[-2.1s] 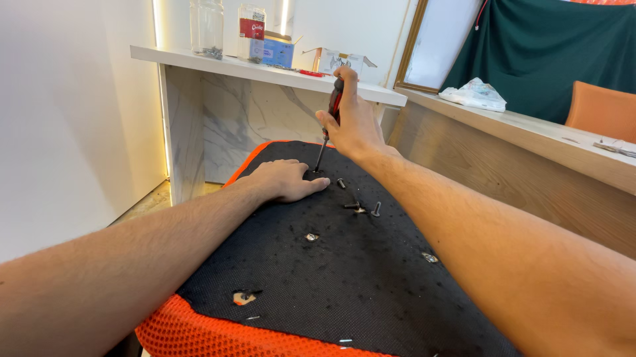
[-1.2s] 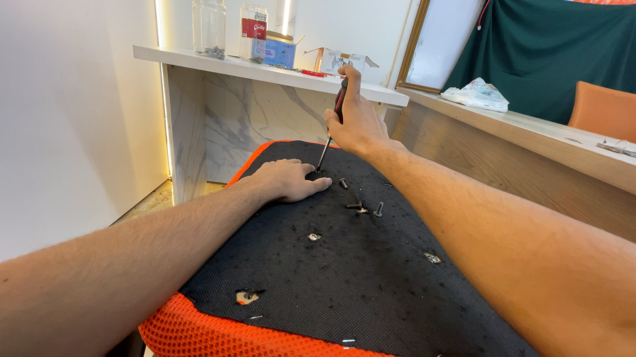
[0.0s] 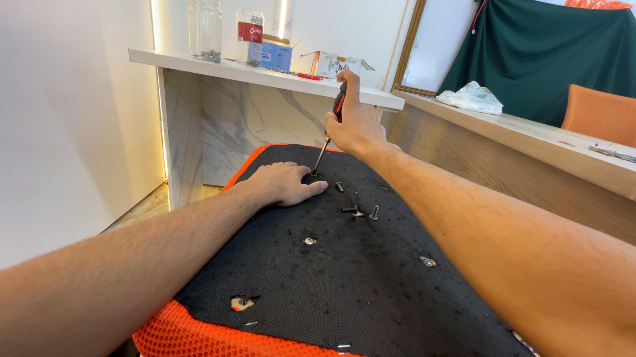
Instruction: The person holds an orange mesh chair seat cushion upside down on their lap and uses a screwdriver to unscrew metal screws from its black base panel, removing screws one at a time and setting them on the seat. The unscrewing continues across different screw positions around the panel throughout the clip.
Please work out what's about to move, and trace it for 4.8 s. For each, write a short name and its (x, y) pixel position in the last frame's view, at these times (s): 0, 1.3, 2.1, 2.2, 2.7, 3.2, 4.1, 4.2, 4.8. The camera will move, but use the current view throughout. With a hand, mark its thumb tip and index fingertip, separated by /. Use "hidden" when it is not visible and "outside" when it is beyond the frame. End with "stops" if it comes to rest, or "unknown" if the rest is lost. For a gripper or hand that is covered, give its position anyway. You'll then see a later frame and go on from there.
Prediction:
right hand: (325, 111)/(337, 64) (327, 113)/(339, 75) (337, 119)/(352, 83) (334, 121)/(350, 84) (316, 115)/(328, 80) (317, 114)/(327, 70) (335, 120)/(346, 77) (329, 120)/(342, 78) (337, 115)/(355, 76)

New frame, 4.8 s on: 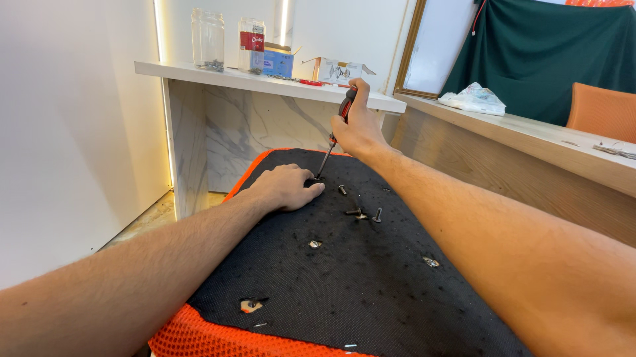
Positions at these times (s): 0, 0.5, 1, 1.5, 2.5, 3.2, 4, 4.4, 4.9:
red and black screwdriver: (337, 129) (335, 129) (322, 128) (319, 126) (344, 133) (339, 131) (327, 128) (336, 130) (325, 129)
left hand: (321, 187)/(309, 178) (320, 187)/(310, 177) (320, 188)/(311, 177) (320, 187)/(311, 178) (320, 188)/(310, 178) (319, 188)/(309, 178) (320, 188)/(311, 178) (320, 188)/(310, 177) (320, 187)/(296, 163)
right hand: (337, 118)/(355, 79) (333, 124)/(347, 86) (319, 119)/(327, 76) (319, 127)/(320, 82) (346, 121)/(365, 85) (336, 118)/(355, 80) (326, 117)/(340, 74) (334, 114)/(354, 80) (328, 119)/(330, 82)

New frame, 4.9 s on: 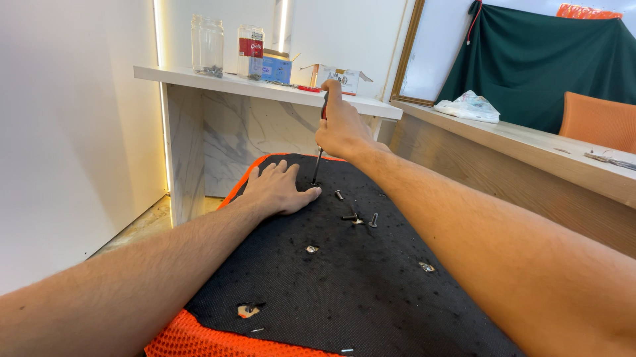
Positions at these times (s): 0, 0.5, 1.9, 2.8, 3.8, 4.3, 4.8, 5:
red and black screwdriver: (322, 134) (326, 135) (328, 138) (327, 134) (333, 136) (336, 138) stops
left hand: (316, 192)/(292, 168) (316, 193)/(294, 174) (317, 192)/(297, 178) (316, 192)/(295, 185) (314, 192)/(302, 182) stops
right hand: (324, 125)/(327, 88) (327, 131)/(334, 96) (329, 113)/(340, 89) (325, 121)/(328, 86) (333, 129)/(341, 97) (335, 129)/(349, 101) (332, 133)/(353, 109) (335, 130)/(351, 106)

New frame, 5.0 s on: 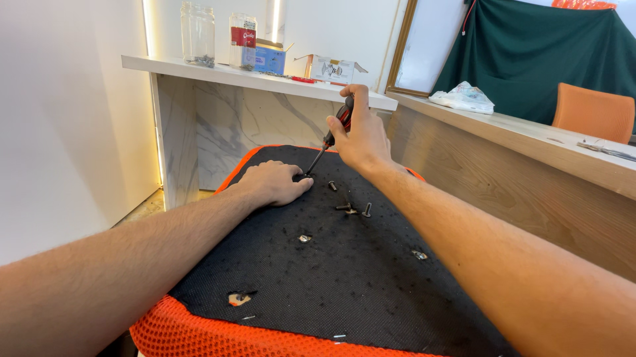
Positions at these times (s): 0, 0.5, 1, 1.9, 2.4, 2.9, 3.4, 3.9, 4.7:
red and black screwdriver: (333, 134) (351, 148) (406, 174) (439, 155) (430, 159) (431, 155) (424, 163) (361, 185) (329, 178)
left hand: (310, 183)/(298, 175) (310, 183)/(298, 175) (313, 182)/(301, 173) (317, 182)/(309, 173) (314, 180)/(306, 171) (312, 179)/(304, 170) (312, 178)/(303, 172) (316, 166)/(300, 151) (311, 164)/(299, 169)
right hand: (331, 122)/(347, 97) (351, 135)/(380, 128) (415, 172)/(431, 177) (431, 156)/(428, 157) (406, 173)/(409, 178) (414, 170)/(414, 180) (412, 160)/(411, 174) (367, 190)/(372, 187) (323, 188)/(330, 181)

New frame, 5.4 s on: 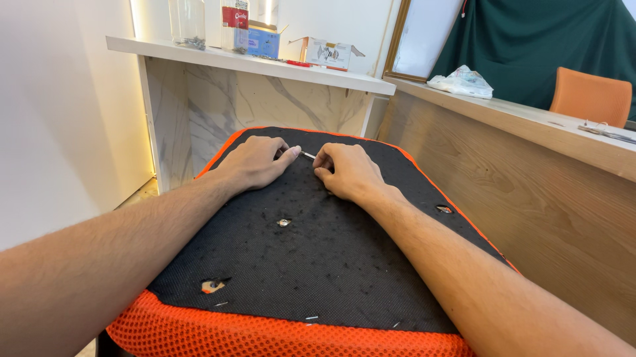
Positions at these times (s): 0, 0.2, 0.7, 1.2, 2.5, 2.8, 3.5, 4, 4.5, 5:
red and black screwdriver: (312, 158) (312, 157) (344, 173) (344, 173) (344, 173) (348, 173) (423, 144) (431, 155) (445, 143) (435, 143)
left hand: (298, 150)/(284, 157) (297, 152)/(283, 159) (296, 150)/(279, 162) (298, 151)/(284, 161) (306, 154)/(292, 162) (307, 156)/(293, 161) (378, 183)/(348, 165) (390, 205)/(372, 186) stops
right hand: (320, 173)/(320, 170) (319, 174)/(315, 170) (375, 125)/(369, 120) (387, 157)/(383, 156) (376, 164)/(373, 158) (361, 180)/(368, 178) (451, 129)/(442, 140) (446, 155)/(458, 157) (451, 144)/(502, 119) (440, 141)/(482, 111)

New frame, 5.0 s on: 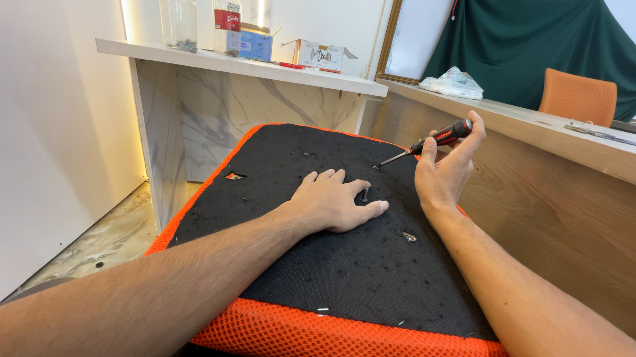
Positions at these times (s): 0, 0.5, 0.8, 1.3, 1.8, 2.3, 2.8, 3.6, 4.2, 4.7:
red and black screwdriver: (427, 145) (415, 132) (400, 122) (388, 122) (383, 124) (382, 126) (392, 129) (387, 122) (385, 122) (394, 127)
left hand: (382, 207)/(363, 188) (380, 206)/(361, 189) (376, 207)/(358, 189) (375, 206)/(358, 189) (373, 208)/(358, 193) (370, 205)/(355, 192) (350, 182)/(325, 164) (331, 184)/(307, 177) stops
right hand: (431, 142)/(472, 113) (417, 119)/(449, 86) (401, 112)/(417, 77) (384, 114)/(403, 80) (379, 115)/(393, 76) (378, 117)/(392, 75) (388, 123)/(408, 85) (383, 114)/(400, 74) (375, 118)/(395, 77) (388, 122)/(413, 84)

